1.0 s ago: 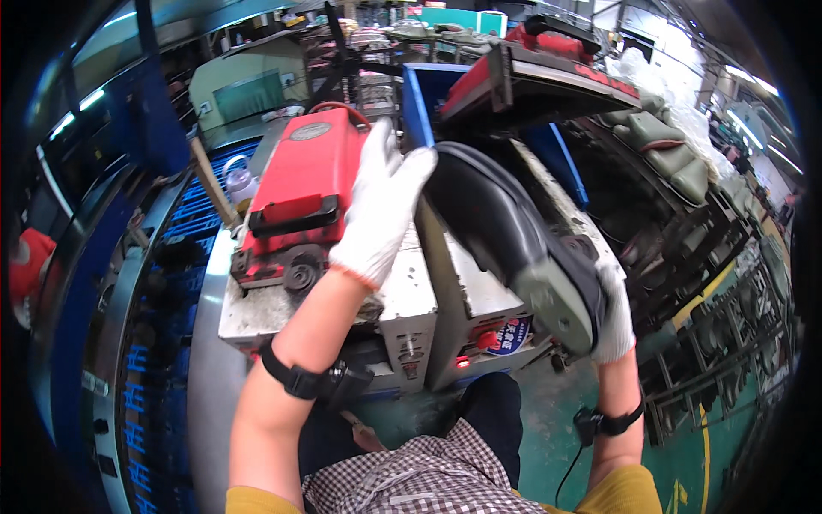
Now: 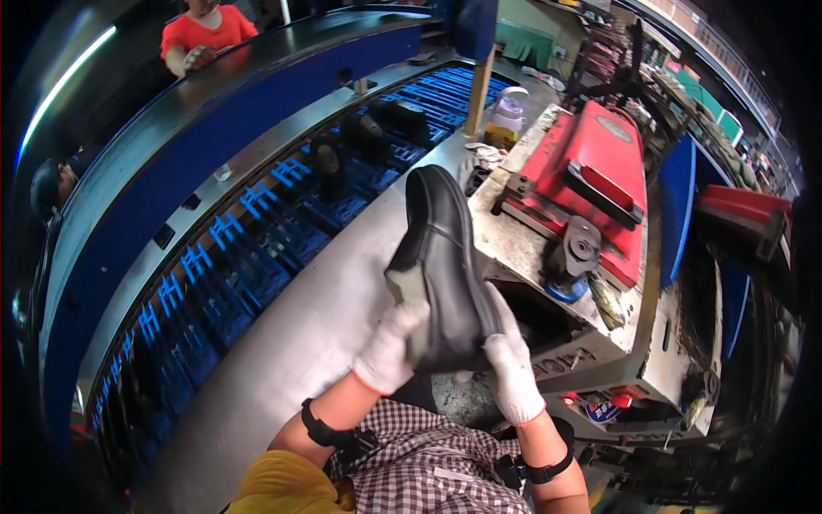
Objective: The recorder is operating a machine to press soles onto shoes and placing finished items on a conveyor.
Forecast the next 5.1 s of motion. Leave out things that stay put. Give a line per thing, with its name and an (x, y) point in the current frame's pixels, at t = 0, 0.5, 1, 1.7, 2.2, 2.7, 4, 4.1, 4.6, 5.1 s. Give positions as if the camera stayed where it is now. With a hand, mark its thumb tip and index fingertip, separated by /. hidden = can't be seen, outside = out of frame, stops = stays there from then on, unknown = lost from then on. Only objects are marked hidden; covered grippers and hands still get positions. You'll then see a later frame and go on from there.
black leather shoe on a last: (443, 267) (303, 209) (303, 186) stops
black leather shoe on a last: hidden hidden hidden hidden hidden hidden (222, 247) (222, 247) (217, 251) (200, 261)
left hand: (419, 304)/(447, 287) (300, 195)/(298, 195) (311, 208)/(297, 181) (366, 251)/(363, 235) (368, 245)/(365, 234) (367, 246)/(364, 235) (367, 246)/(364, 236) (365, 247)/(362, 237) (247, 227)/(240, 257) (221, 222)/(232, 258)
right hand: (487, 335)/(487, 291) (600, 295)/(600, 269) (581, 285)/(598, 256) (579, 284)/(599, 251) (581, 283)/(602, 250) (581, 283)/(600, 250) (582, 284)/(602, 251) (581, 283)/(600, 250) (594, 284)/(607, 248) (602, 293)/(610, 254)

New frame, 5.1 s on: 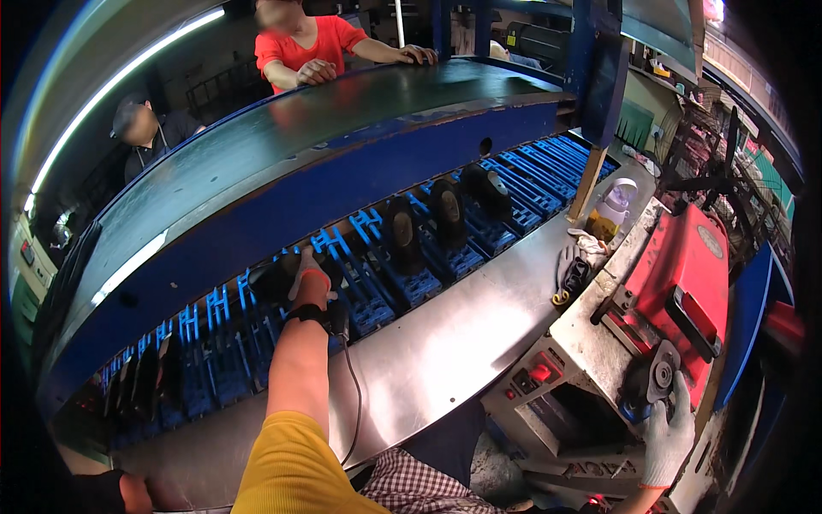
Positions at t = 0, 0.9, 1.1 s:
black leather shoe on a last: (276, 279) (438, 379) (585, 427)
left hand: (306, 244)/(309, 280) (409, 355)/(425, 346) (510, 456)/(528, 416)
right hand: (663, 412)/(681, 375) (663, 407)/(687, 375) (652, 460)/(680, 406)

